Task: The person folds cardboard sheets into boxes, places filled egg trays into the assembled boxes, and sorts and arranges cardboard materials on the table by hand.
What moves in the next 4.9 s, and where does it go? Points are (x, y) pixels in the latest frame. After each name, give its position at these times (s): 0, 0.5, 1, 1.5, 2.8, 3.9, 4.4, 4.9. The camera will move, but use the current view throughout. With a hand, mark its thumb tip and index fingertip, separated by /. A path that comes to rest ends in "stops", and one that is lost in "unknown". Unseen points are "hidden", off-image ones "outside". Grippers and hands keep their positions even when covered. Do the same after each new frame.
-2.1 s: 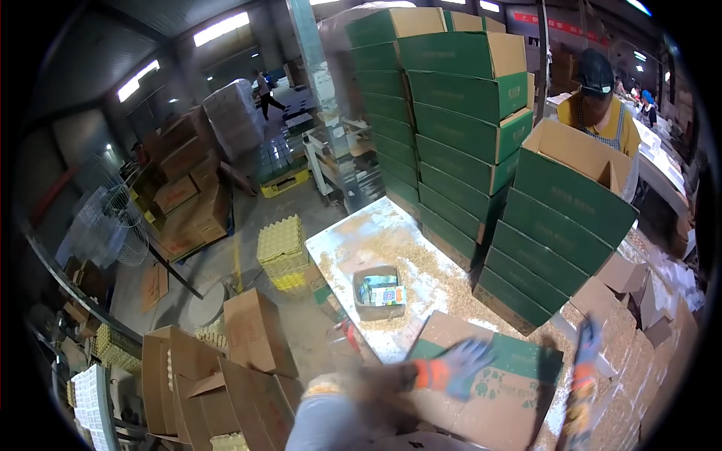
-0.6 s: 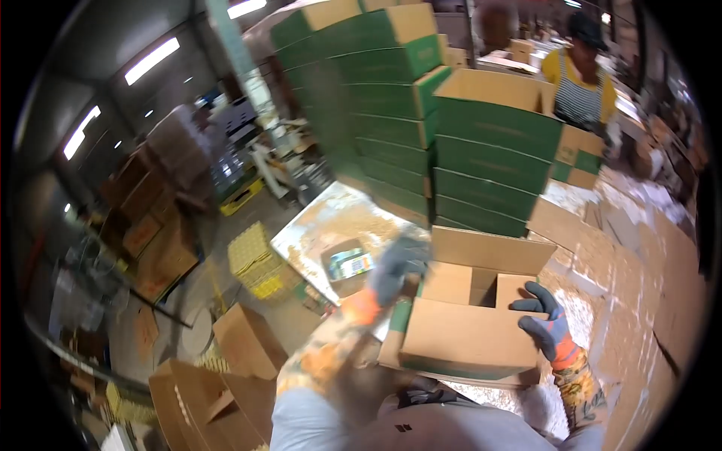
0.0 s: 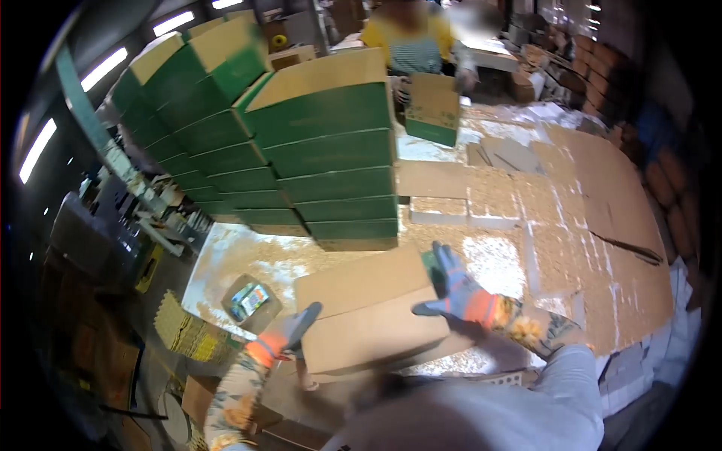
green and brown cardboard box: (370, 313) (395, 288) (392, 282) (390, 286) (386, 293) (392, 285) stops
white foam egg tray filled with husks: (555, 257) (555, 257) (542, 268) (507, 298) (397, 290) (404, 299) stops
small cardboard cover sheet: (432, 179) (432, 179) (432, 179) (432, 179) (432, 179) (441, 187) (476, 156) (395, 273)
colorful printed leaflet: (254, 300) (254, 300) (254, 300) (254, 300) (254, 300) (247, 294) (385, 267) hidden
left hand: (314, 318)/(310, 300) (332, 301)/(330, 280) (334, 274)/(322, 242) (332, 273)/(323, 243) (333, 250)/(331, 241) (241, 293)/(234, 288) (377, 246)/(374, 223) (216, 249)/(218, 241)
right hand: (418, 314)/(426, 254) (451, 326)/(463, 280) (508, 296)/(525, 280) (529, 291)/(539, 269) (397, 270)/(390, 255) (447, 228)/(445, 197) (493, 197)/(493, 191) (434, 312)/(411, 299)

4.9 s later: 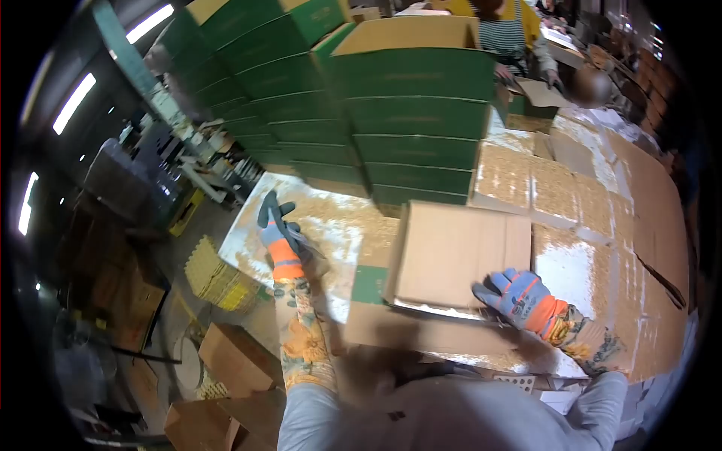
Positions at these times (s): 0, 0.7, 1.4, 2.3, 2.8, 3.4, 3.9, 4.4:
green and brown cardboard box: (457, 265) (458, 262) (581, 165) (411, 17) stops
green and brown cardboard box: (412, 316) (412, 316) (412, 316) (434, 292) (428, 329) (415, 309) (434, 277) (435, 285)
small cardboard cover sheet: (465, 254) (455, 273) hidden hidden hidden hidden hidden hidden
left hand: (275, 202)/(277, 193) (374, 251)/(381, 235) (439, 126)/(423, 92) (393, 339)/(409, 300) (404, 298)/(413, 284) (346, 249)/(333, 209) (413, 287)/(367, 233) (400, 272)/(392, 273)
right hand: (501, 302)/(482, 285) (528, 299)/(525, 269) (600, 245)/(596, 233) (473, 239)/(484, 209) (483, 299)/(477, 278) (504, 330)/(501, 319) (499, 260)/(494, 241) (488, 279)/(503, 235)

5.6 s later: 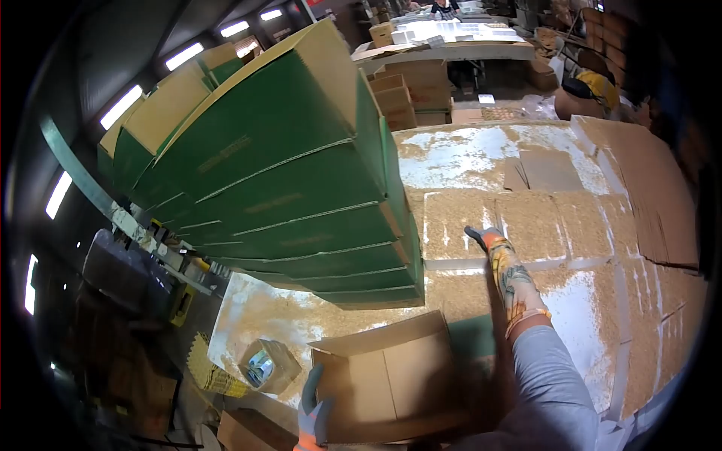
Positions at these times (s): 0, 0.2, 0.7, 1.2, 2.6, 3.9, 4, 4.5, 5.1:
green and brown cardboard box: (386, 381) (387, 377) (392, 386) (416, 409) (409, 400) (429, 373) stops
white foam egg tray filled with husks: (460, 229) (459, 227) (505, 223) (495, 363) (411, 399) (432, 381) stops
colorful printed leaflet: hidden hidden hidden hidden (241, 386) (404, 370) (434, 358) (464, 365) (414, 352)
left hand: (334, 403)/(319, 367) (332, 403)/(319, 368) (331, 406)/(324, 370) (363, 389)/(355, 349) (356, 364)/(351, 339) (397, 363)/(388, 357) (444, 356)/(426, 358) (316, 363)/(319, 361) (257, 347)/(237, 337)
right hand: (466, 232)/(482, 233) (465, 229)/(484, 224) (534, 226)/(533, 205) (569, 377)/(559, 313) (439, 382)/(430, 360) (536, 265)/(549, 239) (520, 265)/(531, 241) (482, 373)/(475, 365) (559, 353)/(574, 322)

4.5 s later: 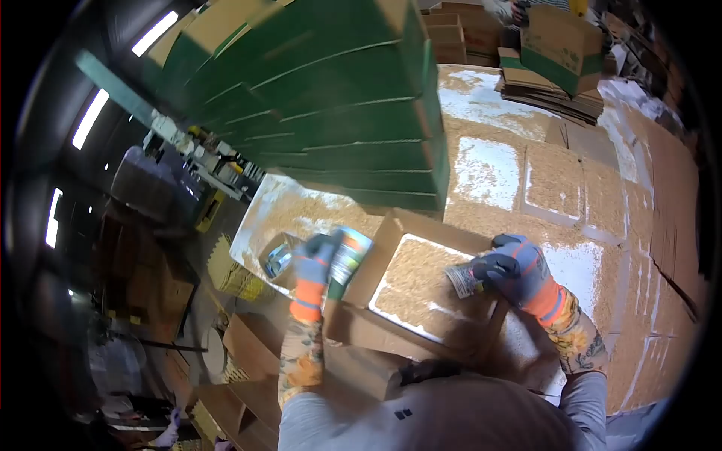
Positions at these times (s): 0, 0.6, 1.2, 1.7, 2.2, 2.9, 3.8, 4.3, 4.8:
colorful printed leaflet: (465, 278) (424, 258) (424, 258) (424, 258) (424, 258) (424, 258) (424, 258) (424, 258) hidden
long folded cardboard strips: hidden hidden hidden hidden (693, 219) (691, 223) (667, 211) (667, 200) (669, 192)
left hand: (334, 242)/(337, 242) (280, 237)/(263, 226) (554, 227)/(557, 192) (631, 285)/(635, 269) (676, 259)/(670, 280) (674, 258)/(674, 260) (620, 233)/(628, 244) (642, 268)/(635, 254) (663, 261)/(658, 262)
right hand: (479, 278)/(474, 268) (552, 291)/(571, 267) (678, 285)/(683, 269) unknown

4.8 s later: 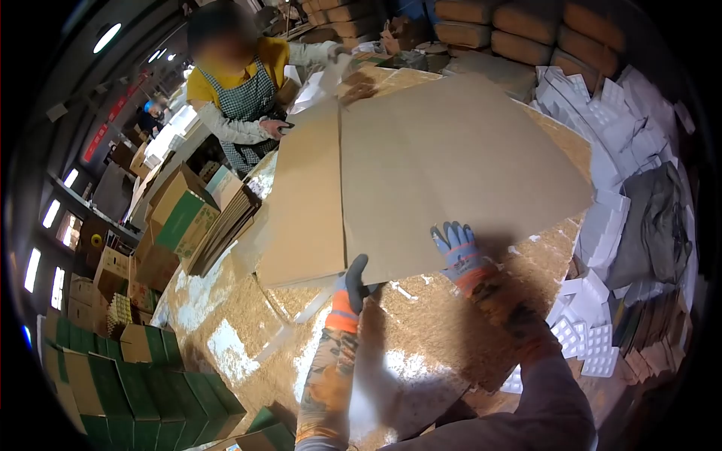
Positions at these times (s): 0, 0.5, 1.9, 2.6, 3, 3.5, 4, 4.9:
stack of large cardboard sheets: (451, 175) (460, 164) (445, 143) stops
long folded cardboard strips: (302, 197) (273, 158) stops
bundle of long cardboard strips: hidden hidden (510, 129) (533, 182) (580, 85) (484, 141) (329, 237) (382, 303)
stack of small cardboard sheets: hidden hidden (395, 199) (388, 256) (399, 271) (460, 339) (407, 301) (297, 326)
left hand: (357, 259)/(365, 255) (423, 252)/(430, 223) (405, 181)/(393, 158) (418, 266)/(420, 236) (412, 301)/(427, 268) (399, 381)/(415, 318) (383, 368)/(374, 325) (334, 362)/(331, 352)
right hand: (438, 262)/(434, 230) (447, 251)/(445, 221) (448, 154)/(426, 122) (525, 220)/(520, 197) (636, 114)/(631, 88) (571, 89)/(556, 54) (548, 172)/(502, 108) (429, 300)/(400, 245)

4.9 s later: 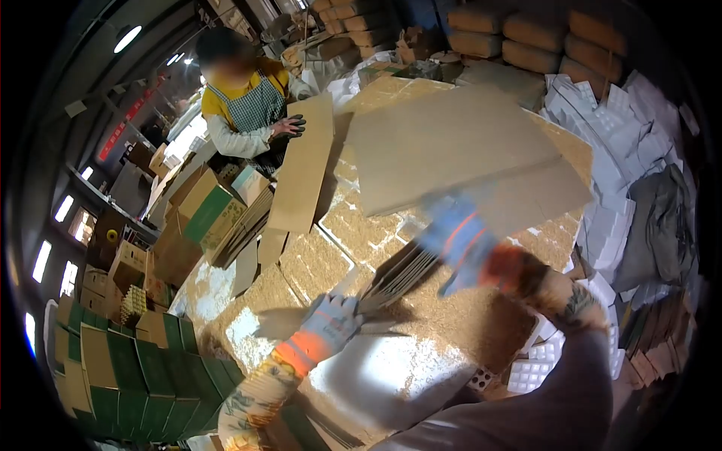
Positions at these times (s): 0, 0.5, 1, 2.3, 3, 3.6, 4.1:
green and brown cardboard box: hidden hidden hidden hidden (243, 446) outside outside
stack of large cardboard sheets: (451, 147) (451, 147) (451, 147) (510, 128) (357, 215) stops
stack of small cardboard sheets: (316, 316) (223, 300) (418, 225) (391, 238) stops
small cardboard cover sheet: hidden hidden hidden hidden (443, 223) outside outside
left hand: (357, 328)/(354, 320) (224, 323)/(202, 307) (422, 248)/(416, 229) (508, 164)/(525, 142) (377, 370)/(368, 339) outside outside
right hand: (440, 273)/(416, 223) (485, 243)/(490, 228) (530, 213)/(550, 212) (529, 182)/(530, 181) (495, 217)/(498, 195) outside outside

